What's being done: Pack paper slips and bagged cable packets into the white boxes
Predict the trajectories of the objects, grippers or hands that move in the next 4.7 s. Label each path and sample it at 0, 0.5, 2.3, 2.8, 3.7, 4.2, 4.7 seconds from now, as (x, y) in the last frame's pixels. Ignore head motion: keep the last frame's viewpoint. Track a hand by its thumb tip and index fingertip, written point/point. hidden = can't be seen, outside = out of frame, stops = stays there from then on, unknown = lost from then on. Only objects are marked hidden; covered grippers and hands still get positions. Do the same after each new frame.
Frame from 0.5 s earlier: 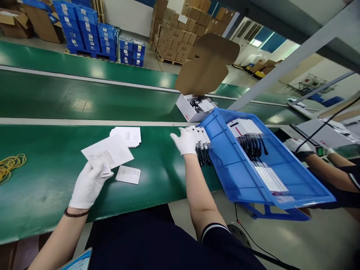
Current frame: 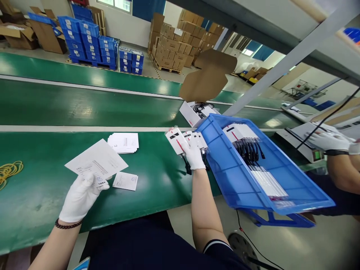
large white paper slip: (97, 161) (113, 167) (119, 149) (78, 134) (56, 134) (53, 140) hidden
small white printed card: (93, 177) (114, 180) (107, 154) (78, 142) (59, 142) (46, 143) hidden
bagged white cable packet: (177, 140) (190, 146) (160, 137) (166, 137) stops
left hand: (96, 173)/(99, 162) (108, 173)/(114, 168) (107, 158)/(113, 154) (76, 143)/(81, 141) (66, 144)/(61, 137) (51, 146)/(41, 138) unknown
right hand: (181, 142)/(184, 139) (177, 149)/(171, 152) (156, 143)/(155, 139) (162, 142)/(162, 136) (161, 141)/(159, 138) stops

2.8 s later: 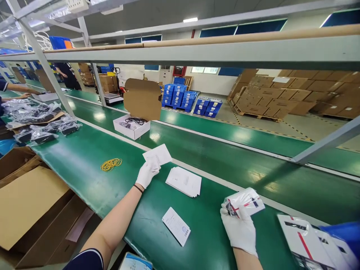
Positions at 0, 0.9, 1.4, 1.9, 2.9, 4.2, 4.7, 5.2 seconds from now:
large white paper slip: (157, 156) (149, 154) (149, 157) hidden hidden (250, 186) stops
small white printed card: (153, 160) (145, 156) (138, 153) hidden hidden hidden hidden hidden
bagged white cable packet: (245, 203) (240, 201) (239, 202) (240, 203) (168, 132) (182, 143) (189, 143) (198, 147)
left hand: (153, 161)/(154, 160) (149, 159)/(146, 153) (140, 156)/(137, 149) unknown
right hand: (236, 206)/(237, 198) (234, 204)/(231, 197) (233, 204)/(229, 197) (236, 203)/(230, 199) (169, 128)/(170, 130) (178, 144)/(181, 143) (188, 145)/(190, 145) (202, 177)/(206, 178)

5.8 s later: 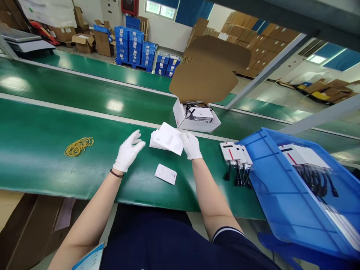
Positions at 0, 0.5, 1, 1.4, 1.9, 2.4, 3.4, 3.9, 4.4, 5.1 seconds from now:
large white paper slip: (170, 138) (165, 146) (139, 143) (137, 144) (135, 145) (134, 145) (136, 145) (155, 154) (155, 153) (147, 149)
small white printed card: (165, 174) (165, 174) (166, 173) (167, 172) (167, 173) (168, 173) (171, 173) (178, 167) (157, 158) (148, 155)
left hand: (144, 143)/(141, 133) (158, 150)/(160, 147) (137, 150)/(137, 146) (136, 151)/(135, 146) (134, 151)/(134, 147) (132, 151)/(132, 146) (136, 152)/(135, 146) (154, 162)/(155, 157) (162, 160)/(161, 154) (153, 156)/(151, 148)
right hand: (182, 134)/(180, 138) (175, 151)/(174, 142) (167, 181)/(169, 167) (168, 181)/(167, 164) (168, 180)/(168, 167) (172, 179)/(173, 164) (175, 175)/(177, 169) (182, 162)/(181, 168) (199, 152)/(199, 151) (229, 152)/(217, 151)

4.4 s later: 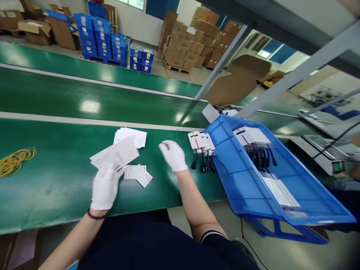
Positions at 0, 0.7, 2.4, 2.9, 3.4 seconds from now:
large white paper slip: (116, 154) (106, 151) (145, 171) (96, 131) (85, 136)
small white printed card: (108, 162) (97, 160) hidden (83, 138) (78, 142)
bagged white cable packet: (196, 140) (189, 137) hidden (174, 134) (171, 145)
left hand: (115, 163)/(116, 155) (103, 160)/(103, 151) (142, 185)/(144, 180) (97, 142)/(96, 136) (82, 143)/(82, 140)
right hand: (162, 146)/(164, 145) (190, 142)/(182, 143) unknown

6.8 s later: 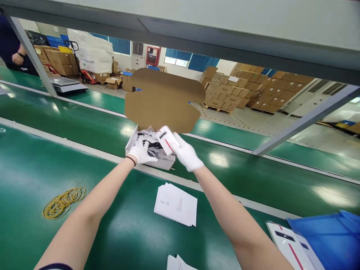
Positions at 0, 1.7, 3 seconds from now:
left hand: (156, 159)/(147, 140) (185, 177)/(190, 171) unknown

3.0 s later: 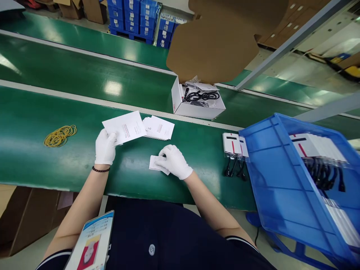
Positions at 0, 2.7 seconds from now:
bagged white cable packet: (231, 144) (141, 139)
right hand: (157, 162)/(160, 158) (171, 134)/(163, 139)

